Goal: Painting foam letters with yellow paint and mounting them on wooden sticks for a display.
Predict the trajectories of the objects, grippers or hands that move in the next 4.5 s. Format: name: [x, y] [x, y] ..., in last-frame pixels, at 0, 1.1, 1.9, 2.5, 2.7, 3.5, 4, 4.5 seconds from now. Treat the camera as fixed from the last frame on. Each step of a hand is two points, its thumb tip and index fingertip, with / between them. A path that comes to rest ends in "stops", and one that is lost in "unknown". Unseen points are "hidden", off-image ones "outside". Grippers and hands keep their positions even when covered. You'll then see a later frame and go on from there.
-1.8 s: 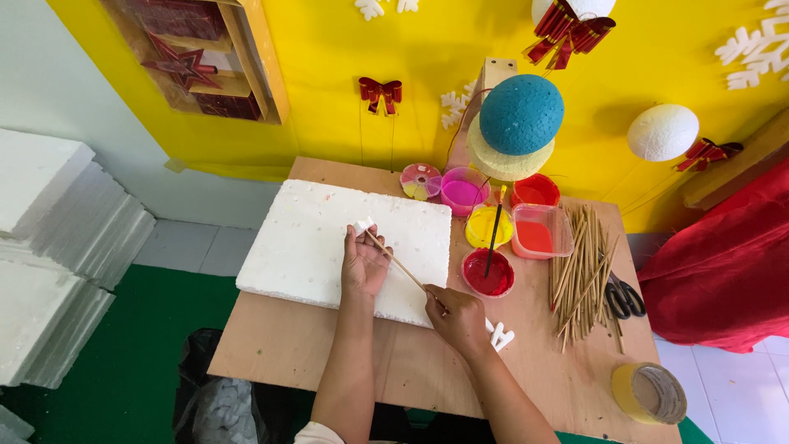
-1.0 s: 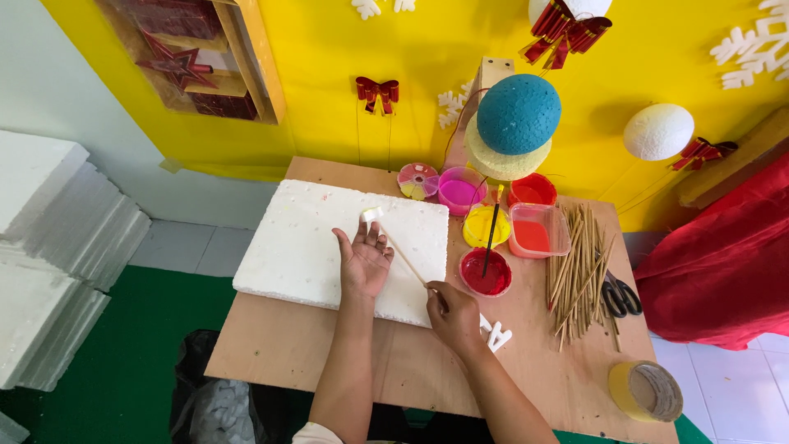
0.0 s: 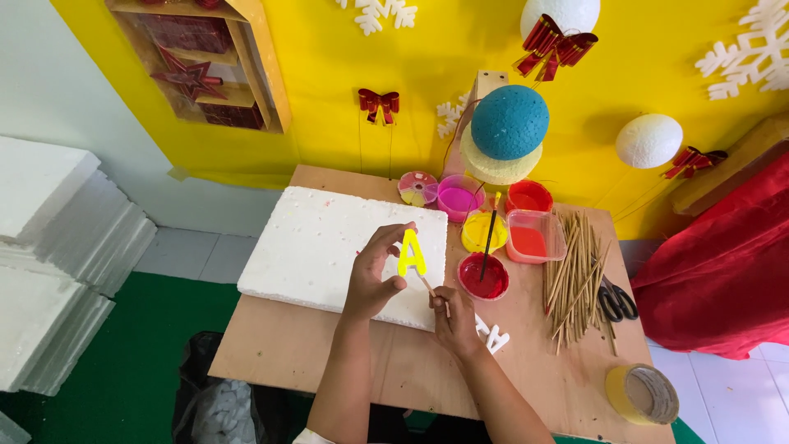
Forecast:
yellow foam letter A on a wooden stick: [412, 254] [433, 227] [370, 147] [375, 145] [374, 144] [369, 143] [368, 142] [353, 142]
clear square tub of orange-red paint: [535, 237] [535, 237] [530, 243] [537, 275] [525, 271] stops
black-handled paintbrush: [489, 238] [489, 238] [489, 238] [489, 238] [489, 238] [514, 245] [516, 237] [510, 240]
left hand: [403, 287]/[410, 225] [441, 272]/[449, 265] [390, 196]/[392, 180] [388, 193]/[390, 179] [388, 190]/[388, 175] [384, 190]/[385, 175] [381, 189]/[382, 174] [371, 189]/[371, 174]
right hand: [438, 297]/[433, 297] [445, 292]/[443, 285] [535, 275]/[540, 275] [540, 318]/[545, 318] [523, 255]/[536, 260] [504, 232]/[520, 241] [506, 230]/[525, 242] [498, 228]/[512, 240]

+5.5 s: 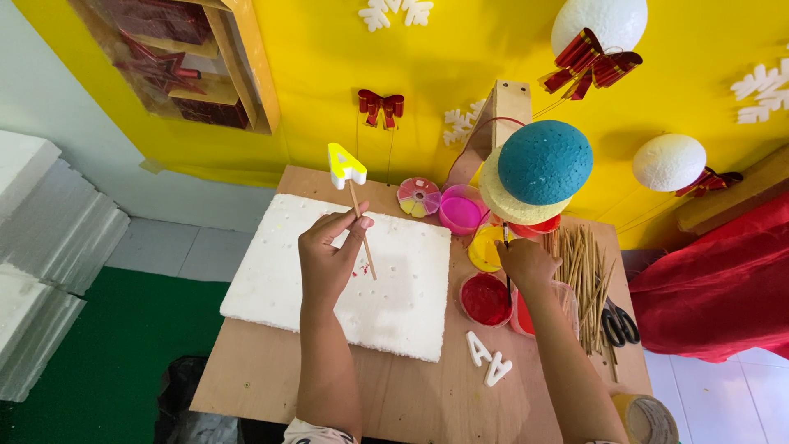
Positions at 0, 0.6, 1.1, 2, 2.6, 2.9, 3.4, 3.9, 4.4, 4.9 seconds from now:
yellow foam letter A on a wooden stick: [345, 165] [341, 165] [336, 166] [207, 134] [229, 125] [232, 120] [230, 116] [236, 115] [227, 122] [244, 129]
left hand: [367, 220]/[366, 203] [364, 218]/[363, 201] [354, 216]/[352, 197] [243, 182]/[240, 162] [254, 170]/[253, 154] [255, 168]/[255, 152] [255, 166]/[255, 151] [268, 195]/[270, 183] [264, 201]/[270, 193] [269, 205]/[275, 200]
right hand: [494, 243]/[506, 252] [470, 277]/[470, 269] [398, 354]/[393, 321] [408, 357]/[398, 327] stops

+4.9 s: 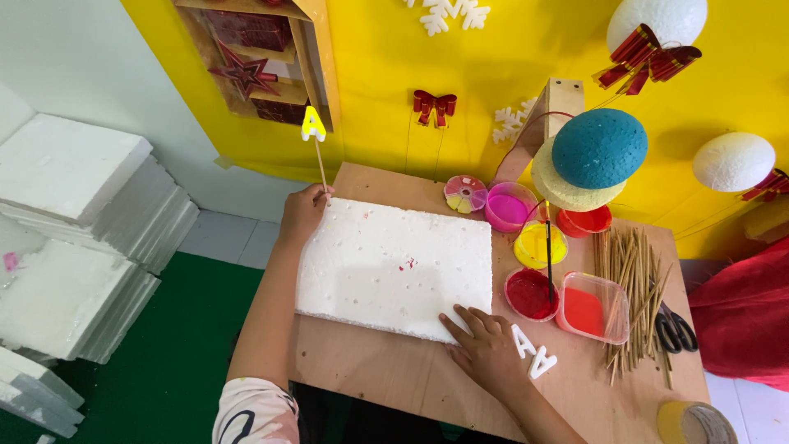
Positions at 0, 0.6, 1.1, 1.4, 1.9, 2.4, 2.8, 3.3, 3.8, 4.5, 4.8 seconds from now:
yellow foam letter A on a wooden stick: [313, 125] [291, 121] [308, 123] [306, 122] [302, 122] [291, 123] stops
left hand: [329, 195]/[334, 191] [321, 191]/[328, 190] [326, 194]/[331, 197] [325, 194]/[331, 198] [325, 196]/[331, 196] [334, 196]/[327, 183] [331, 199]/[318, 179] [317, 205]/[298, 178] [303, 179]/[258, 153] [299, 140]/[253, 112] [301, 137]/[261, 112]
right hand: [450, 345]/[443, 316] [449, 346]/[443, 317] [449, 346]/[443, 316] [449, 346]/[443, 315] [448, 345]/[443, 317] [449, 348]/[443, 316] [448, 347]/[443, 316] [448, 348]/[443, 315] [449, 348]/[442, 315] [326, 188]/[332, 166] [304, 173]/[308, 151]

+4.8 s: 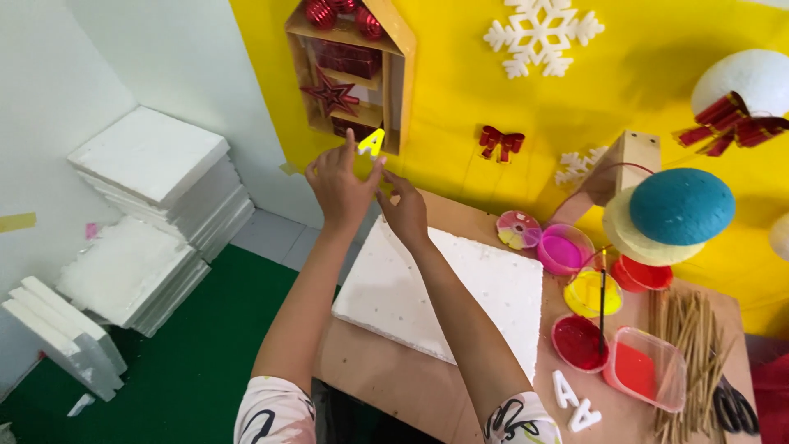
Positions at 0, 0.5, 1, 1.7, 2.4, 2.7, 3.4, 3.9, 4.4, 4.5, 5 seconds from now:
yellow foam letter A on a wooden stick: [371, 143] [371, 145] [374, 146] [376, 147] [386, 148] stops
white foam letter A: [565, 390] [565, 390] [565, 390] [565, 390] [565, 390] [565, 390] [565, 390] [567, 389] [568, 389] [574, 394] [556, 323]
left hand: [383, 158]/[353, 132] [380, 156]/[360, 141] [381, 157]/[363, 144] [387, 157]/[366, 143] [330, 141]/[327, 123] [366, 173]/[379, 154] [556, 294]/[556, 285] [565, 304]/[562, 300] [551, 303]/[554, 301] [546, 301]/[553, 300] [544, 286]/[557, 296]
right hand: [378, 191]/[383, 171] [374, 183]/[375, 171] [375, 177]/[373, 170] [376, 177]/[375, 170] [412, 204]/[416, 181] [470, 258]/[460, 245] [642, 390]/[636, 376] [566, 408]/[577, 383] [574, 408]/[581, 386] [578, 411]/[582, 388] [556, 336]/[575, 313]

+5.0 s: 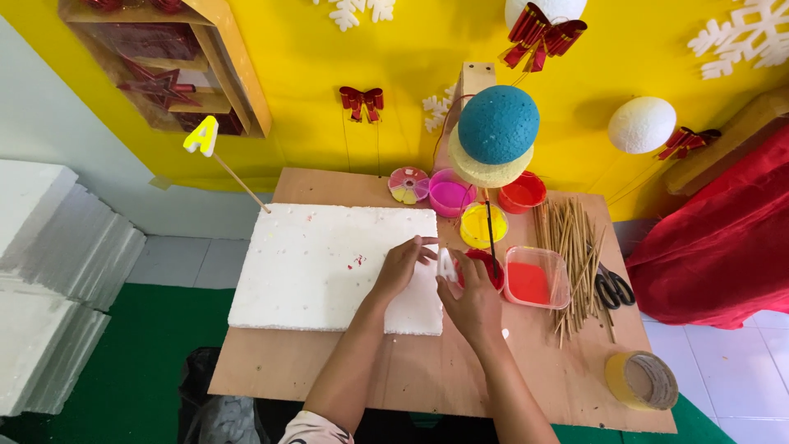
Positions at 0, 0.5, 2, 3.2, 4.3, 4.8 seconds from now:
white foam letter A: [446, 265] [435, 253] [423, 248] [429, 249] [409, 235] [412, 242]
left hand: [419, 235]/[438, 240] [428, 246]/[437, 240] [418, 241]/[424, 240] [428, 248]/[429, 238] [398, 232]/[411, 219] [403, 238]/[417, 229]
right hand: [440, 278]/[453, 251] [427, 264]/[443, 238] [434, 256]/[433, 253] [441, 265]/[444, 263] [436, 247]/[439, 243] [427, 255]/[426, 252]

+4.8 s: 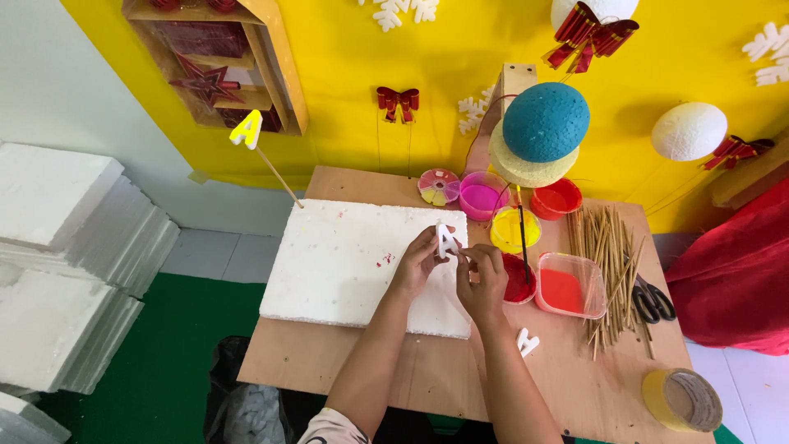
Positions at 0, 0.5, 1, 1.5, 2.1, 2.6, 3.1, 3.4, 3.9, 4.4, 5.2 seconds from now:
white foam letter A: [445, 241] [451, 245] [454, 243] [461, 248] [465, 253] [458, 249] [452, 245] [447, 239] [447, 242] [450, 254] [454, 254]
left hand: [438, 235]/[452, 227] [447, 243]/[457, 234] [455, 246]/[461, 230] [462, 258]/[469, 242] [463, 259]/[471, 246] [453, 248]/[465, 237] [444, 241]/[460, 232] [439, 237]/[450, 232] [446, 242]/[453, 232] [449, 248]/[452, 251] [454, 247]/[459, 261]
right hand: [462, 254]/[462, 250] [460, 253]/[460, 248] [461, 254]/[459, 249] [470, 251]/[467, 252] [481, 246]/[479, 240] [502, 248]/[491, 251] [482, 249]/[481, 247] [463, 258]/[462, 251] [472, 247]/[470, 249] [494, 246]/[495, 243] [465, 249]/[463, 243]

